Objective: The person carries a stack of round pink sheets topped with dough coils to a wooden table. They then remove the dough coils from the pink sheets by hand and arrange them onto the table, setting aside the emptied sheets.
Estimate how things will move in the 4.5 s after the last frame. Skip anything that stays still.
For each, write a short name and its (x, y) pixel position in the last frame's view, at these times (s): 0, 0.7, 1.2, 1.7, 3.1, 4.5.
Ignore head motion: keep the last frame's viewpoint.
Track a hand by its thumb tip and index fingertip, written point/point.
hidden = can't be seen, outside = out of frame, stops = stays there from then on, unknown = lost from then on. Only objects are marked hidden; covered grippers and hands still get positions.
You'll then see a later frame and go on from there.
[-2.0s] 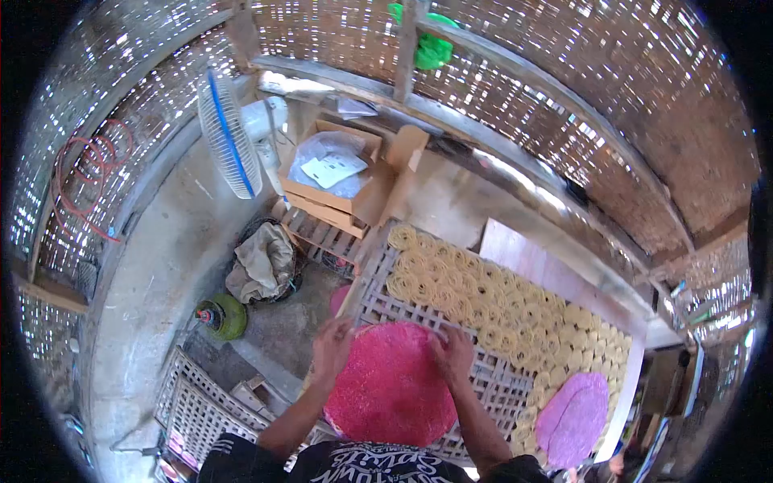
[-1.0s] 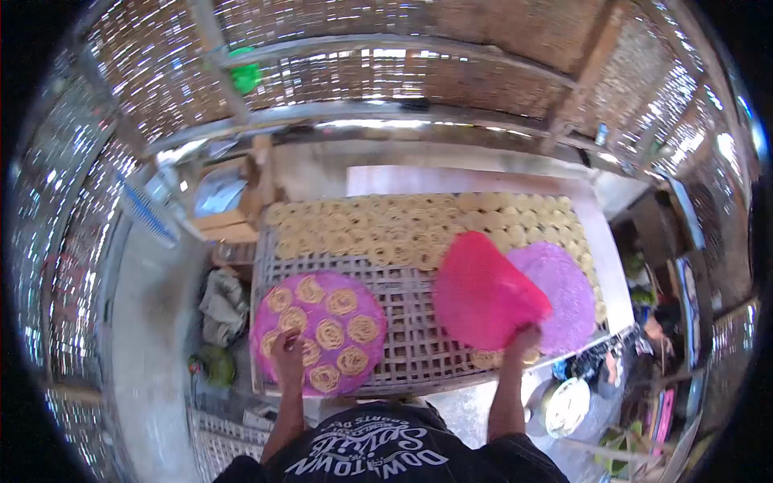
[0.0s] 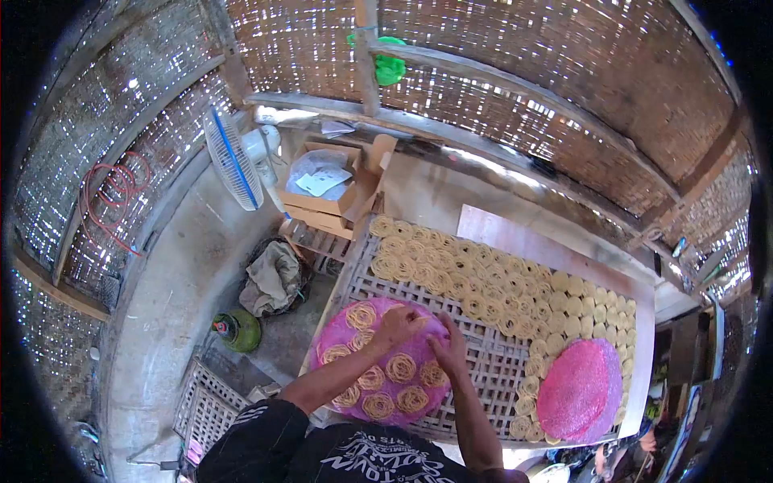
yellow dough coil: (422, 324) (379, 236) (379, 259) hidden hidden hidden
yellow dough coil: (397, 318) (397, 318) (394, 313) (386, 275) hidden hidden
yellow dough coil: (361, 316) (361, 316) (361, 316) (361, 316) (457, 342) hidden
left hand: (421, 321)/(416, 317) (367, 237)/(366, 230) (370, 300)/(373, 289) (377, 280)/(374, 262) (455, 337)/(453, 329) (430, 382)/(437, 370)
right hand: (432, 334)/(442, 316) (382, 238)/(392, 234) (393, 334)/(395, 318) (391, 272)/(391, 266) (463, 338)/(458, 335) (437, 381)/(441, 371)

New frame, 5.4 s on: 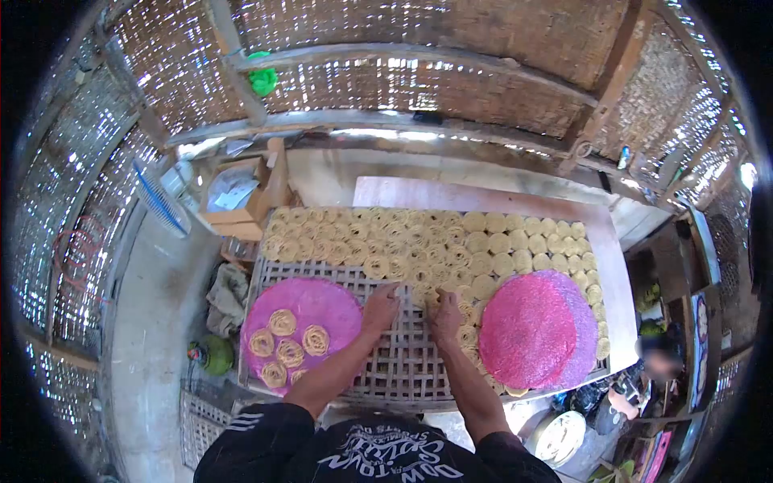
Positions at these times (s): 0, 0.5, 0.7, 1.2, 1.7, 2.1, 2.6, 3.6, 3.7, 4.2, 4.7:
yellow dough coil: (315, 341) (315, 341) (319, 342) (426, 331) (447, 318) hidden hidden hidden hidden hidden hidden
yellow dough coil: (335, 369) (335, 369) (335, 369) (335, 369) (335, 377) (386, 366) (422, 318) hidden hidden hidden hidden
yellow dough coil: (281, 322) (281, 322) (281, 322) (281, 322) (281, 322) (281, 322) (283, 322) (436, 336) (439, 336) (441, 338) hidden
yellow dough coil: (290, 353) (290, 353) (290, 353) (290, 353) (290, 353) (290, 353) (290, 353) (291, 354) (291, 354) (322, 361) (418, 335)
left hand: (398, 299)/(398, 287) (313, 337)/(307, 329) (324, 344)/(316, 337) (332, 374)/(332, 354) (338, 381)/(332, 372) (384, 390)/(382, 370) (285, 324)/(275, 315) (289, 357)/(286, 340) (291, 359)/(286, 343) (332, 367)/(325, 361) (305, 384)/(305, 370)
right hand: (429, 301)/(439, 292) (361, 358)/(366, 348) (347, 359)/(354, 354) (428, 331)/(432, 323) (448, 313)/(458, 304) (391, 348)/(381, 353) (421, 316)/(423, 311) (437, 335)/(443, 327) (443, 335)/(450, 330) (365, 370)/(361, 372) (420, 339)/(426, 335)

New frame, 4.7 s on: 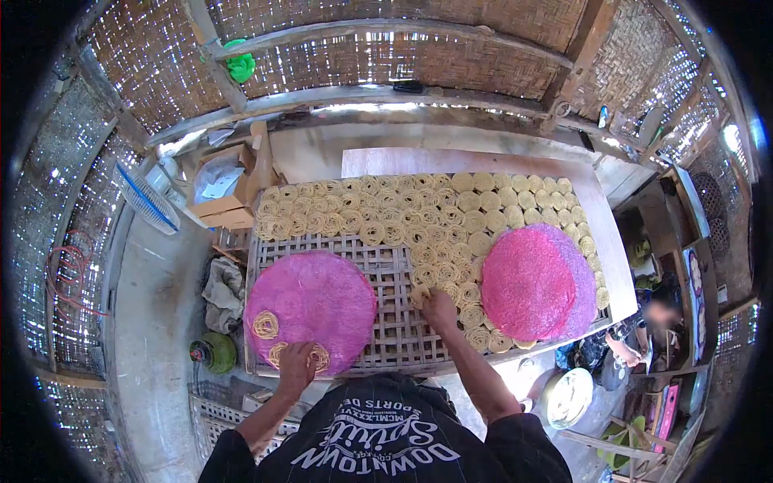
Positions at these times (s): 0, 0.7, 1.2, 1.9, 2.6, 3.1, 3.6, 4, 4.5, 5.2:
purple-pink round sheet: (310, 313) (310, 313) (310, 313) (310, 313) (310, 313) (310, 313) (310, 313) (307, 311) (301, 310) (347, 309)
yellow dough coil: (315, 357) (396, 330) (449, 312) (446, 312) hidden hidden hidden hidden hidden hidden
yellow dough coil: (266, 325) (266, 325) (265, 323) (393, 338) (431, 315) stops
yellow dough coil: (279, 355) (279, 355) (279, 355) (279, 355) (286, 360) (405, 331) (451, 332) stops
left hand: (315, 360)/(314, 346) (333, 342)/(325, 326) (275, 332)/(266, 314) (331, 341)/(325, 318) (285, 359)/(280, 351) (373, 360)/(374, 336) (356, 351)/(355, 336) (337, 337)/(337, 336) (313, 334)/(313, 332) (389, 341)/(390, 323)
right hand: (424, 300)/(429, 295) (403, 325)/(402, 323) (452, 312)/(462, 298) (390, 330)/(391, 324) (433, 311)/(442, 302) (407, 332)/(407, 327) (453, 331)/(463, 323) (385, 335)/(393, 326) (358, 340)/(358, 320) (411, 295)/(406, 288)

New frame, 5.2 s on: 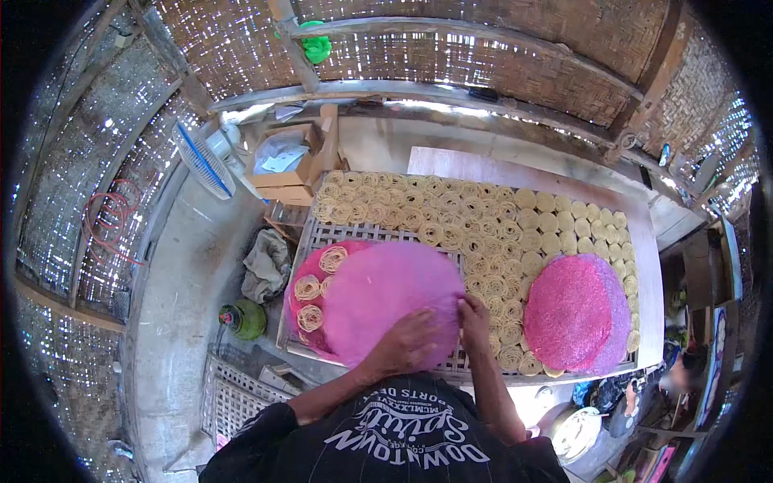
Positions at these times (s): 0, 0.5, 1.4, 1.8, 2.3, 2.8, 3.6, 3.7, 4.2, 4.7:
purple-pink round sheet: (394, 304) (586, 301) (579, 310) stops
red-pink round sheet: (319, 296) (319, 296) (319, 296) (319, 296) (319, 296) (319, 296) (319, 296) (319, 296) (319, 296) (356, 283)
yellow dough coil: (395, 284) (395, 284) (451, 336) (491, 362) (493, 363) (493, 363) (493, 363) (493, 363) hidden hidden
yellow dough coil: (396, 315) (396, 315) (396, 315) (398, 317) (445, 348) (461, 347) (464, 346) (464, 346) hidden hidden
yellow dough coil: hidden hidden (372, 300) (372, 300) (372, 300) (369, 297) (438, 344) (448, 354) (466, 357) hidden
yellow dough coil: (371, 341) (371, 341) (371, 341) (371, 341) (371, 341) (371, 341) (371, 341) (371, 341) (371, 345) (419, 320)
left hand: (431, 344)/(436, 326) (386, 290)/(378, 280) (431, 342)/(440, 329) (394, 318)/(398, 302) (438, 349)/(440, 337) (364, 320)/(378, 304) (422, 361)/(431, 349) (422, 366)/(435, 351) (369, 342)/(371, 333) (420, 334)/(424, 322)
right hand: (459, 302)/(456, 294) (592, 351)/(589, 349) (456, 329)/(454, 326) (494, 362)/(501, 355) (451, 343)/(442, 344) (462, 347)/(473, 341) (436, 345)/(429, 348) (448, 352)/(446, 352) (462, 356)/(476, 351) (425, 307)/(422, 308)

